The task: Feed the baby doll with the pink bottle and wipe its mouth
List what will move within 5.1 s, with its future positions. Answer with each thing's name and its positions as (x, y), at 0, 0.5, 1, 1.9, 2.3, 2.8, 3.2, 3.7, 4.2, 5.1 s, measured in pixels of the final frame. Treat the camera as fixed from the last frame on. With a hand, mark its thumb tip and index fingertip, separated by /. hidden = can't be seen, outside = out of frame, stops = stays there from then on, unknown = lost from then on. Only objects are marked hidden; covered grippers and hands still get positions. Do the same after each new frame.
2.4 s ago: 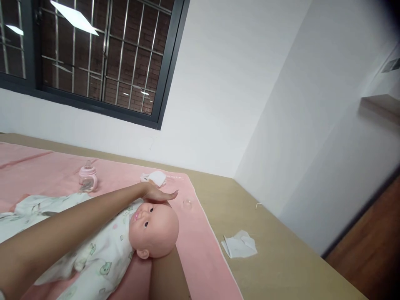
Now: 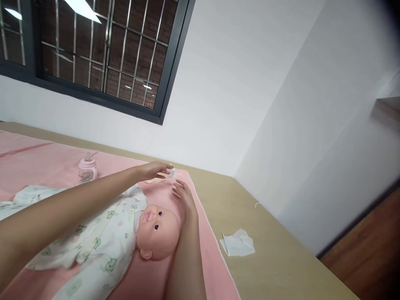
white folded tissue: (170, 173) (166, 178) (145, 178) (138, 206) (135, 220) (136, 229) (134, 225) (136, 218) (140, 215) (143, 210)
left hand: (171, 171)/(174, 169) (155, 183)/(170, 174) (145, 181)/(149, 171) unknown
right hand: (175, 184)/(177, 181) (167, 179)/(168, 164) (151, 169)/(144, 163) (168, 173)/(173, 164) (163, 197)/(165, 194) (163, 199)/(164, 197) (168, 196)/(169, 195) stops

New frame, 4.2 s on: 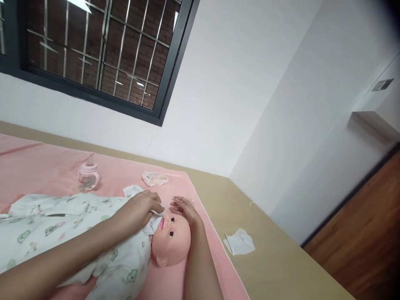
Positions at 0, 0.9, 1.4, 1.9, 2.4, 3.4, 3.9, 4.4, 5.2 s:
white folded tissue: (152, 223) (156, 218) (153, 219) (149, 221) (149, 222) (152, 217) (155, 213) (154, 225) (154, 213)
left hand: (148, 211)/(160, 221) (143, 215)/(155, 224) (141, 214)/(153, 223) (143, 213)/(149, 224) (142, 215)/(142, 218) (146, 209)/(146, 215) (147, 206)/(151, 217) (146, 216)/(159, 227) (146, 207)/(155, 218)

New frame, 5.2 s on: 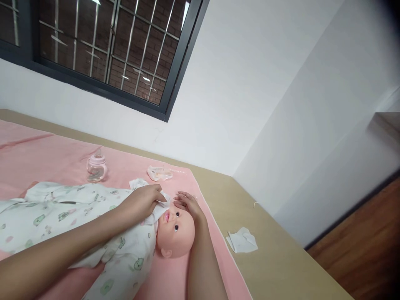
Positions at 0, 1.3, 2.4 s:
white folded tissue: (160, 207) (156, 179) (179, 182)
left hand: (152, 201)/(160, 212) (155, 188)/(165, 180) (111, 125)/(121, 135)
right hand: (180, 195)/(179, 193) (172, 180)/(163, 167) (192, 177)/(184, 173)

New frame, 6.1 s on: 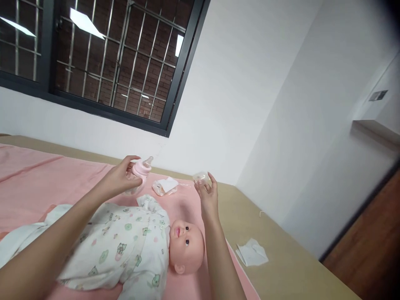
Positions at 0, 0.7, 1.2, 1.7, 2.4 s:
pink baby bottle: (138, 175) (164, 192) (213, 187) (203, 207) (202, 208)
clear bottle cap: (201, 179) (178, 180) (222, 178) (207, 197) (207, 197)
left hand: (138, 179)/(139, 160) (162, 201)/(162, 167) (190, 275)/(206, 242) (192, 262)/(195, 265) (182, 234)/(195, 254)
right hand: (199, 180)/(208, 174) (162, 196)/(180, 171) (209, 182)/(225, 171) (202, 204)/(209, 193) (201, 204)/(209, 193)

